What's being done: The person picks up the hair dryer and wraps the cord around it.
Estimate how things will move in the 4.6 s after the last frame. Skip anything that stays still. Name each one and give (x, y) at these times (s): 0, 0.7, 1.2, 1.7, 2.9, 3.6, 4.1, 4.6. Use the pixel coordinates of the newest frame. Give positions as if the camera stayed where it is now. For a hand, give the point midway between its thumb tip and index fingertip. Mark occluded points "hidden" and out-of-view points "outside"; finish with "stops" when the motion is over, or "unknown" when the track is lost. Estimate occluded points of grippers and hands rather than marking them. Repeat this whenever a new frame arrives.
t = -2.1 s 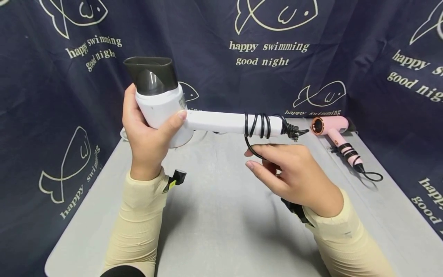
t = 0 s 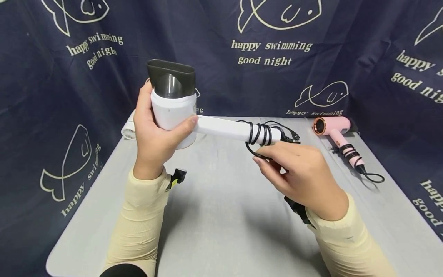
white hair dryer with black nozzle: (199, 124) (209, 130) (210, 136) (211, 140) (213, 145) (208, 142) (207, 136) (201, 131)
left hand: (185, 97) (198, 102) (201, 106) (202, 110) (202, 117) (197, 113) (194, 108) (187, 102)
right hand: (262, 159) (271, 148) (273, 145) (275, 144) (269, 138) (260, 147) (265, 157) (252, 150)

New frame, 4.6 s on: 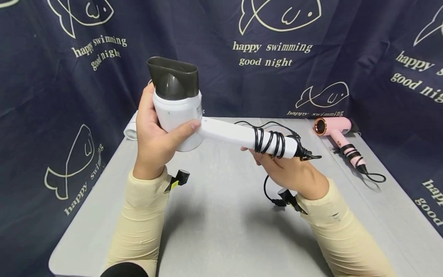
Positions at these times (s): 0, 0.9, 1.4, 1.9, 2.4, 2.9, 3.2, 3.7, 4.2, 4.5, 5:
white hair dryer with black nozzle: (204, 128) (196, 115) (193, 111) (192, 109) (186, 105) (197, 113) (205, 121) (213, 134) (217, 144) (218, 147) (212, 145)
left hand: (189, 99) (179, 90) (174, 87) (171, 86) (165, 84) (181, 90) (191, 96) (205, 107) (210, 115) (211, 118) (201, 115)
right hand: (254, 148) (248, 154) (253, 150) (255, 148) (256, 146) (266, 146) (278, 135) (287, 125) (287, 124) (285, 124) (276, 128)

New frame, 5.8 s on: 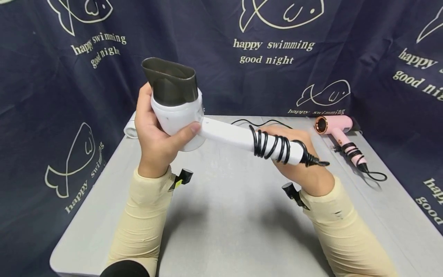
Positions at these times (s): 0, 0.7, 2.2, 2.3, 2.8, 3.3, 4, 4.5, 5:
white hair dryer with black nozzle: (204, 129) (197, 118) (194, 109) (195, 110) (199, 114) (207, 122) (213, 137) (214, 140) (212, 133)
left hand: (188, 99) (180, 90) (176, 85) (177, 86) (184, 89) (195, 95) (207, 106) (207, 110) (201, 104)
right hand: (265, 141) (254, 142) (255, 162) (253, 161) (258, 151) (269, 137) (279, 130) (272, 127) (262, 134)

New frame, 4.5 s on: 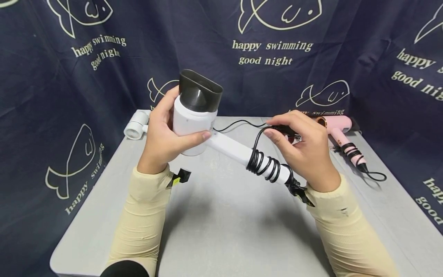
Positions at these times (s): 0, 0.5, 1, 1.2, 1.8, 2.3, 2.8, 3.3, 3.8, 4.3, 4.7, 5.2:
white hair dryer with black nozzle: (213, 141) (210, 133) (207, 126) (206, 123) (202, 117) (204, 116) (211, 119) (218, 124) (215, 126) (218, 137) (220, 140) (229, 128)
left hand: (206, 111) (199, 105) (194, 98) (192, 95) (185, 90) (189, 92) (197, 95) (205, 100) (204, 101) (213, 109) (215, 113) (208, 109)
right hand: (271, 127) (260, 134) unknown

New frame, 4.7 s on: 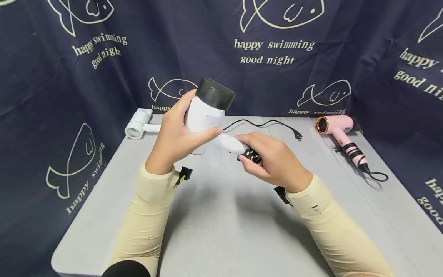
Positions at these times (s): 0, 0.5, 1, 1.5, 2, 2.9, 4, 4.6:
white hair dryer with black nozzle: (221, 139) (231, 126) (283, 119) (314, 124) (313, 127) (303, 131) stops
all-white hair dryer: (143, 126) (143, 126) (143, 126) (143, 126) (143, 126) (154, 123) (158, 127) (159, 135)
left hand: (217, 113) (210, 108) (203, 126) (170, 132) (157, 131) (140, 126) (141, 133) (144, 140)
right hand: (242, 150) (255, 141) (300, 134) (328, 141) (325, 142) (317, 145) (309, 155) (313, 157)

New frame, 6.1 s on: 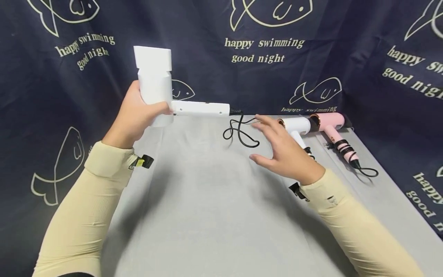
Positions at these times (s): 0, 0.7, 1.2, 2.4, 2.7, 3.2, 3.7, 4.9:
all-white hair dryer: (173, 107) (181, 108) (193, 124) (184, 123) (173, 114) (163, 108) (169, 110) (194, 144)
left hand: (164, 96) (173, 94) (184, 107) (176, 110) (161, 103) (149, 96) (157, 98) (188, 126)
right hand: (257, 139) (248, 155) (261, 148) (252, 143) (248, 147) (237, 157) (241, 155) (261, 142)

